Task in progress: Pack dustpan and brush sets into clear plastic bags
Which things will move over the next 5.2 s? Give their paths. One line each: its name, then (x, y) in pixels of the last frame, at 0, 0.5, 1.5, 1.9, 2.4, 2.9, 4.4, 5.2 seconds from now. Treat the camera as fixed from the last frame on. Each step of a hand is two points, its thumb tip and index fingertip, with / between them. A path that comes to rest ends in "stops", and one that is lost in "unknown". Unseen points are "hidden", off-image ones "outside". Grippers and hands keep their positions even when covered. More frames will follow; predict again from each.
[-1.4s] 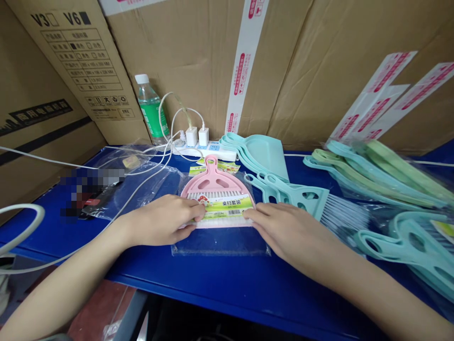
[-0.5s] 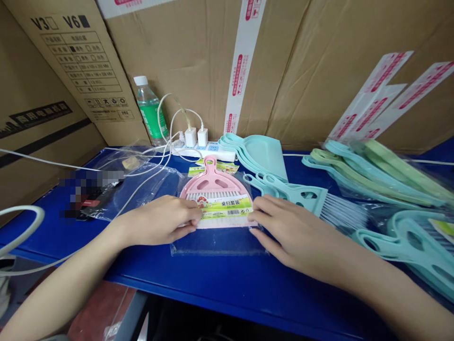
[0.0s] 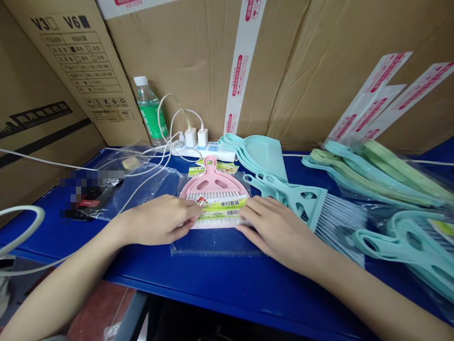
left hand: (193, 222)/(187, 230) (188, 223)/(186, 232) (184, 228)/(181, 236) (171, 230)/(182, 239) (165, 232)/(176, 244) (169, 233)/(178, 245) (176, 229)/(180, 238) (173, 229)/(181, 238)
right hand: (238, 220)/(244, 227) (249, 216)/(247, 230) (249, 224)/(249, 235) (268, 232)/(245, 233) (262, 232)/(249, 239) (264, 235)/(248, 238) (255, 232)/(247, 236) (256, 232)/(247, 236)

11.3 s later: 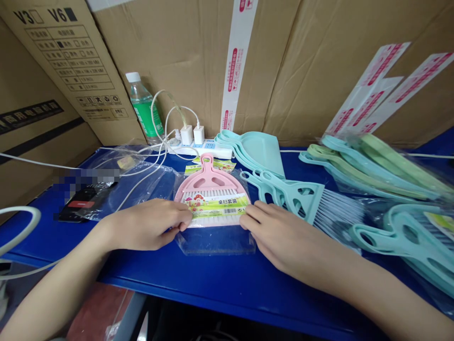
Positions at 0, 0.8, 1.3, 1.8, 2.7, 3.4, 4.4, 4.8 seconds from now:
left hand: (177, 228)/(177, 238) (177, 227)/(177, 238) (176, 227)/(177, 237) (175, 228)/(177, 238) (175, 237)/(176, 238) (190, 228)/(185, 238) (185, 207)/(187, 199) (188, 211)/(208, 211)
right hand: (255, 230)/(243, 233) (255, 231)/(243, 232) (264, 233)/(243, 234) (255, 224)/(252, 239) (249, 216)/(249, 230) (238, 217)/(243, 227) (247, 208)/(230, 205) (231, 214)/(218, 211)

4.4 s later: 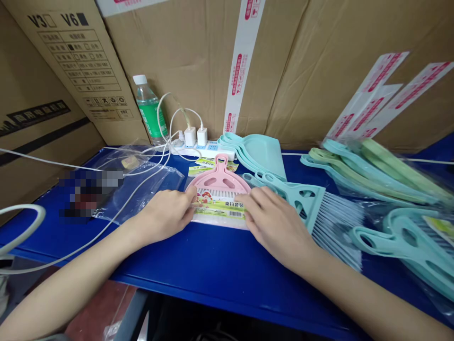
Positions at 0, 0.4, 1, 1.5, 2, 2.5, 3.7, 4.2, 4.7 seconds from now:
pink dustpan and brush set in clear bag: (219, 194) (219, 192) (220, 193) (219, 194) (218, 194) (236, 186) hidden outside outside
left hand: (189, 207)/(190, 199) (192, 211)/(211, 211) (182, 208)/(200, 211) (172, 200)/(184, 211) (187, 207)/(183, 211) (192, 202)/(189, 193) (216, 225)/(228, 227) (216, 226)/(225, 233) (216, 226)/(225, 233)
right hand: (250, 209)/(233, 206) (234, 214)/(221, 211) (253, 216)/(247, 223) (260, 216)/(259, 227) (260, 212)/(254, 209) (310, 190)/(301, 173) unknown

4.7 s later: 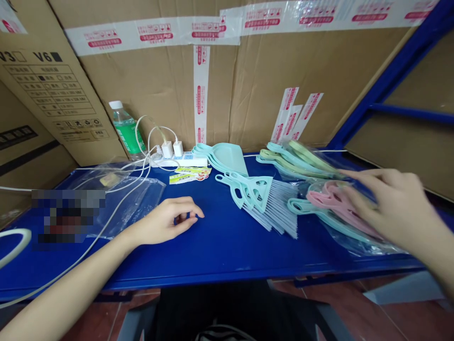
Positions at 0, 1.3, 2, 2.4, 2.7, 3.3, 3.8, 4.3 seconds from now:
teal dustpan: (228, 156) (228, 156) (231, 154) (208, 159) (192, 180) (200, 208) (204, 214) (204, 218)
teal hand brush: (260, 190) (260, 190) (264, 187) (261, 187) (263, 182) (248, 176) (216, 198) (210, 205)
left hand: (196, 217)/(204, 222) (214, 173)/(222, 167) (224, 164)/(222, 168) (202, 176)/(199, 183) (185, 198)/(182, 205) (193, 233)/(185, 246) (206, 241)/(197, 252) (173, 196)/(161, 209)
right hand: (327, 186)/(317, 176) (249, 198)/(249, 184) (250, 198)/(263, 208) (253, 198)/(270, 207) (258, 190)/(275, 202) (233, 180)/(239, 196) (203, 213)/(209, 220) (195, 224)/(206, 232)

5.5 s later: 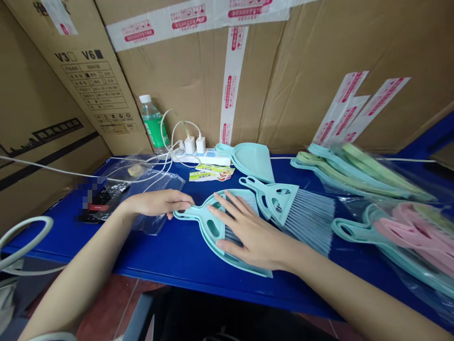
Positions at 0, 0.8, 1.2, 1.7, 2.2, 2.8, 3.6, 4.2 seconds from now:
yellow-green label card: (214, 170) (214, 170) (214, 170) (214, 170) (223, 170) (225, 173) (242, 219) (242, 223)
left hand: (193, 207)/(191, 216) (198, 217)/(184, 218) (197, 214)/(184, 218) (196, 201)/(190, 212) (227, 184)/(232, 180) (218, 187)/(229, 180) (222, 252)/(244, 250) (225, 269)/(251, 264)
right hand: (215, 244)/(205, 209) (214, 244)/(203, 209) (212, 249)/(203, 208) (214, 247)/(206, 206) (212, 248)/(205, 206) (220, 226)/(214, 205) (238, 206)/(227, 194) (235, 219)/(229, 199)

